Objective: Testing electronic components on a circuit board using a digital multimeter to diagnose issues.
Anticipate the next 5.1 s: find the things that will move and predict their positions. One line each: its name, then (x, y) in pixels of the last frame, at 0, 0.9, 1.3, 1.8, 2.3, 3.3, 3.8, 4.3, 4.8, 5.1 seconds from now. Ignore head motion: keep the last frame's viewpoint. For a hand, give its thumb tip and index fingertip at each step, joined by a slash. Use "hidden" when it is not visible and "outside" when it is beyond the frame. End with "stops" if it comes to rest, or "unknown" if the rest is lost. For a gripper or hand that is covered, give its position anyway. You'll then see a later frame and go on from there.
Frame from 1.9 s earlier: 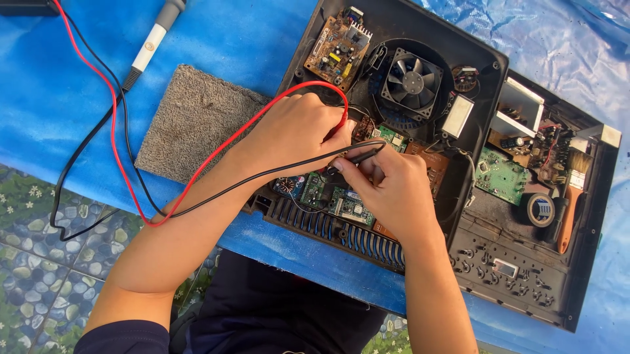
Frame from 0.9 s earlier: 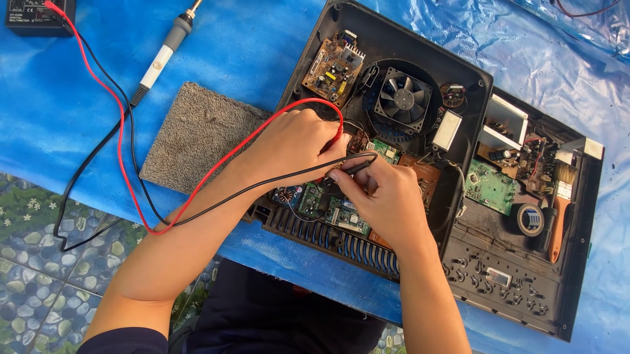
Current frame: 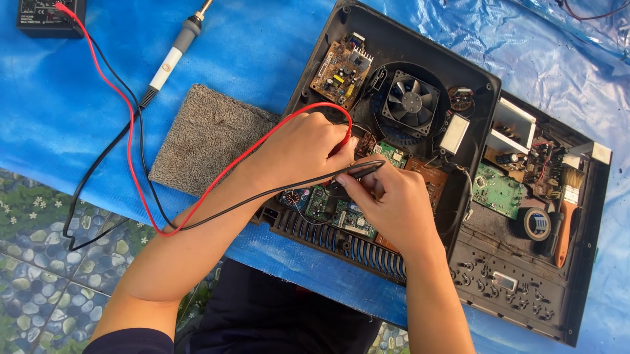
black multimeter probe: (360, 173) (359, 175) (358, 179) (363, 188) (350, 206) (355, 204) stops
left hand: (350, 136)/(325, 160) (348, 138)/(324, 160) (352, 141)/(328, 162) (353, 131)/(328, 155) (357, 143)/(323, 164) (360, 149)/(318, 167) stops
right hand: (351, 178)/(354, 173) (351, 179)/(352, 178) (351, 178)/(352, 177) (346, 182)/(346, 181) (335, 197)/(326, 199) (338, 194)/(332, 198) stops

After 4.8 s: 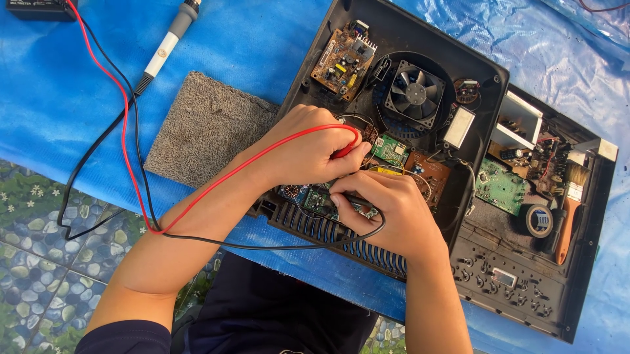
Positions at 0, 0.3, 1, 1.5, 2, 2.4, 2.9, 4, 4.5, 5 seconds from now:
black multimeter probe: (357, 202) (358, 200) (358, 199) (357, 199) (360, 200) (358, 195) (357, 195) (359, 196) (385, 203) (394, 195)
left hand: (365, 143)/(320, 161) (364, 143)/(320, 161) (363, 142)/(319, 160) (363, 143)/(319, 160) (365, 144)/(318, 160) (364, 146)/(319, 162) (366, 150)/(319, 162) (370, 152)/(322, 163) (375, 151)/(321, 161) (374, 140)/(322, 155)
right hand: (340, 188)/(333, 194) (340, 188)/(333, 194) (339, 188)/(333, 194) (339, 188)/(334, 194) (344, 187)/(337, 195) (342, 184)/(337, 191) (342, 184)/(339, 193) (343, 185)/(339, 194) (362, 196)/(358, 189) (379, 192)/(371, 185)

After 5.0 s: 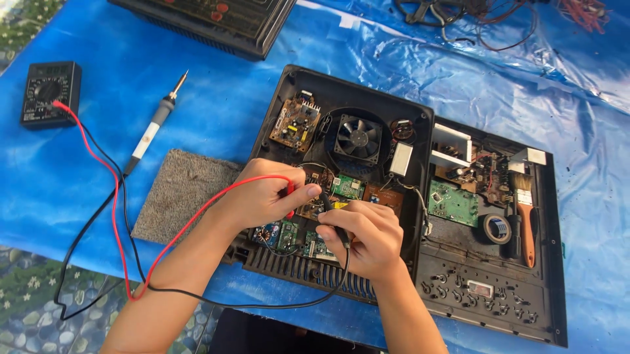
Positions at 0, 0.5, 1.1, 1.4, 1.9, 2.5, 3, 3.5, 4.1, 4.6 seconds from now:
black multimeter probe: (336, 222) (350, 171) (354, 188) (343, 189) (331, 186) (319, 183) (321, 181) (324, 184) (328, 188) (320, 192)
left hand: (318, 185)/(284, 204) (309, 180)/(289, 207) (308, 187)/(313, 160) (310, 189)/(319, 159) (311, 198)/(320, 174) (308, 185)/(308, 190) (307, 183)/(316, 185) (302, 187)/(316, 185) (304, 197)/(305, 190) (304, 197)/(300, 191)
right hand: (323, 221)/(318, 217) (350, 203)/(344, 172) (339, 201)/(341, 181) (333, 194)/(333, 181) (331, 194)/(327, 177) (335, 193)/(332, 169) (330, 200)/(333, 166) (326, 197)/(333, 161) (325, 206)/(333, 170) (331, 207)/(331, 175)

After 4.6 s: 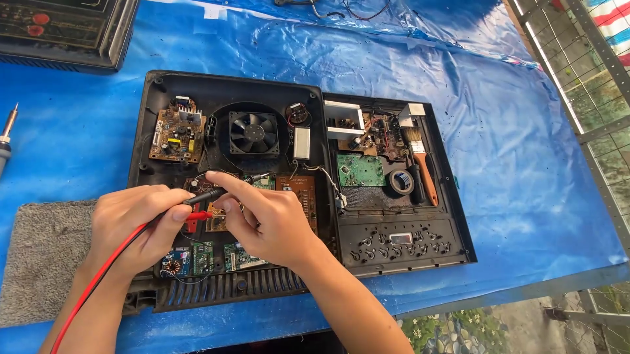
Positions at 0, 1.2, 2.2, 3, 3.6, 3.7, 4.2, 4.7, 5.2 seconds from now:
red multimeter probe: (190, 216) (166, 217) (167, 215) (162, 212) (157, 211) (157, 213) (153, 217) (149, 217) (147, 219)
black multimeter probe: (212, 195) (204, 185) (196, 184) (195, 180) (189, 177) (189, 178) (185, 182) (180, 183) (175, 184)
left hand: (193, 206)/(188, 202) (185, 200)/(192, 200) (182, 199)/(187, 194) (176, 194)/(172, 194) (169, 191)/(166, 190) (166, 191)/(164, 191) (167, 196)/(163, 194) (161, 195)/(158, 192) (160, 197)/(159, 194)
right hand: (229, 207)/(212, 174) (220, 182)/(207, 166) (210, 188)/(199, 161) (213, 193)/(206, 155) (209, 193)/(203, 156) (208, 195)/(201, 157) (206, 195)/(201, 159) stops

